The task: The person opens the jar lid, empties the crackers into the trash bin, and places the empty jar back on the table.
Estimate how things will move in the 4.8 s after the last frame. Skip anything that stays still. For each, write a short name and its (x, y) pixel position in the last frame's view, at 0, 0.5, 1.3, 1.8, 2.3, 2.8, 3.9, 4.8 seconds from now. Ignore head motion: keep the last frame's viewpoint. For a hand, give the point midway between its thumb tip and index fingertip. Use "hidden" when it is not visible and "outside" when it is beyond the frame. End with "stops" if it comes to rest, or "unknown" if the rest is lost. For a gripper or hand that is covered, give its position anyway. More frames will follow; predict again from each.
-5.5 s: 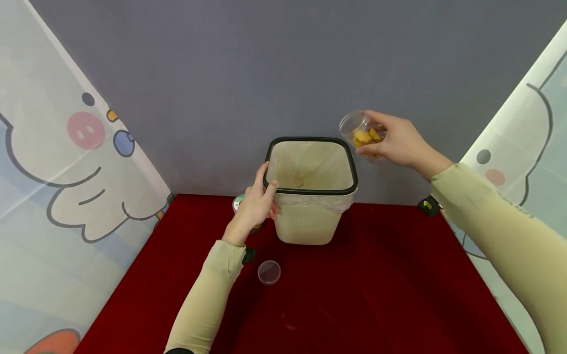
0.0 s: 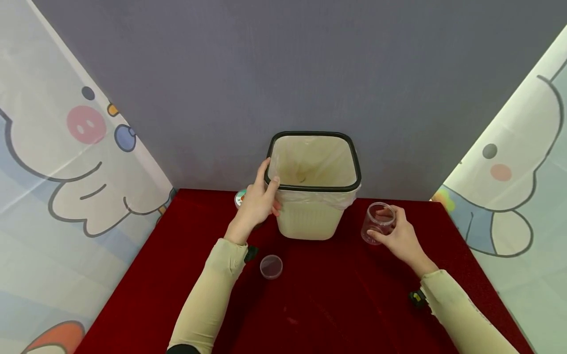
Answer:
jar lid with orange fruit label: (240, 199) (240, 199) (240, 199) (240, 199) (240, 199) (240, 199) (248, 198) (251, 204)
left hand: (273, 165) (273, 165) (274, 166) (272, 168) (265, 176) (248, 193) (241, 203) (248, 213)
right hand: (381, 222) (382, 226) (381, 231) (381, 232) (388, 231) (400, 238) (377, 257) (349, 266)

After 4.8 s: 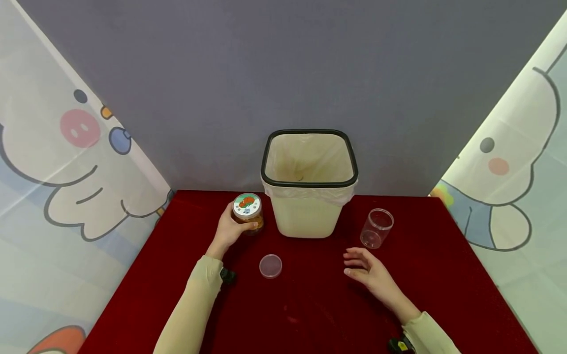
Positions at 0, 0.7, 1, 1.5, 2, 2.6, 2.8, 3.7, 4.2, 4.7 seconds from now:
clear jar of round biscuits: (251, 220) (266, 243) (281, 251) (303, 269) (311, 273) stops
jar lid with orange fruit label: (247, 205) (261, 225) (277, 233) (302, 248) (312, 253) stops
left hand: (246, 213) (261, 235) (278, 243) (304, 259) (313, 266) stops
right hand: (348, 264) (344, 261) (338, 256) (330, 255) (322, 257) (315, 258) (313, 258) stops

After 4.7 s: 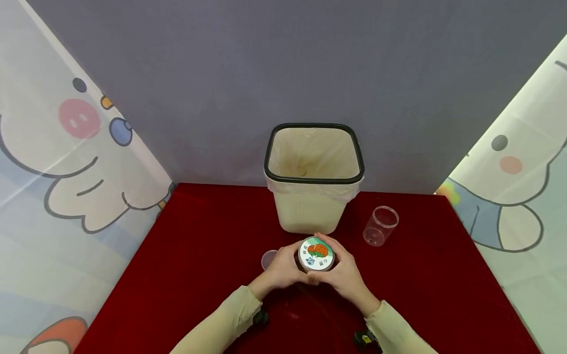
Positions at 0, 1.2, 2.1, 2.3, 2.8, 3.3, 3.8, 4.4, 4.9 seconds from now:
right hand: (312, 257) (317, 258) (320, 257) (318, 256) (316, 256) (320, 257) (329, 257) (336, 257) (334, 260)

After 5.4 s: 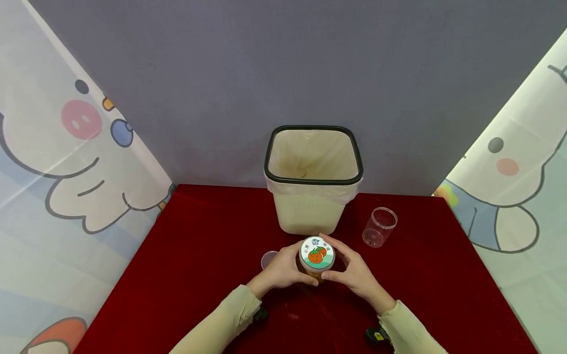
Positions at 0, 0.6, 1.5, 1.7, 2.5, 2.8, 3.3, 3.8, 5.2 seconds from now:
right hand: (322, 258) (311, 258) (321, 257) (327, 258) (335, 257) (327, 258) (315, 257) (318, 256) (334, 257)

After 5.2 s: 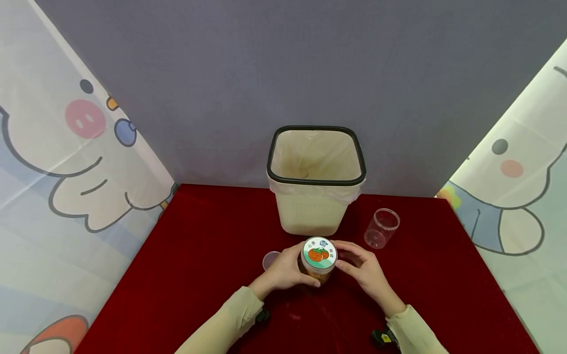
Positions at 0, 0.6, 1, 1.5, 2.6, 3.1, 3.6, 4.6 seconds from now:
clear jar of round biscuits: (317, 274) (315, 273) (314, 274) (314, 273) hidden (313, 269) (315, 263) (317, 262)
jar lid with orange fruit label: (319, 253) (319, 253) (319, 253) (319, 254) (320, 252) (324, 249) (338, 246) (358, 250)
right hand: (336, 257) (322, 258) (320, 257) (319, 257) (318, 257) (322, 253) (337, 249) (359, 253)

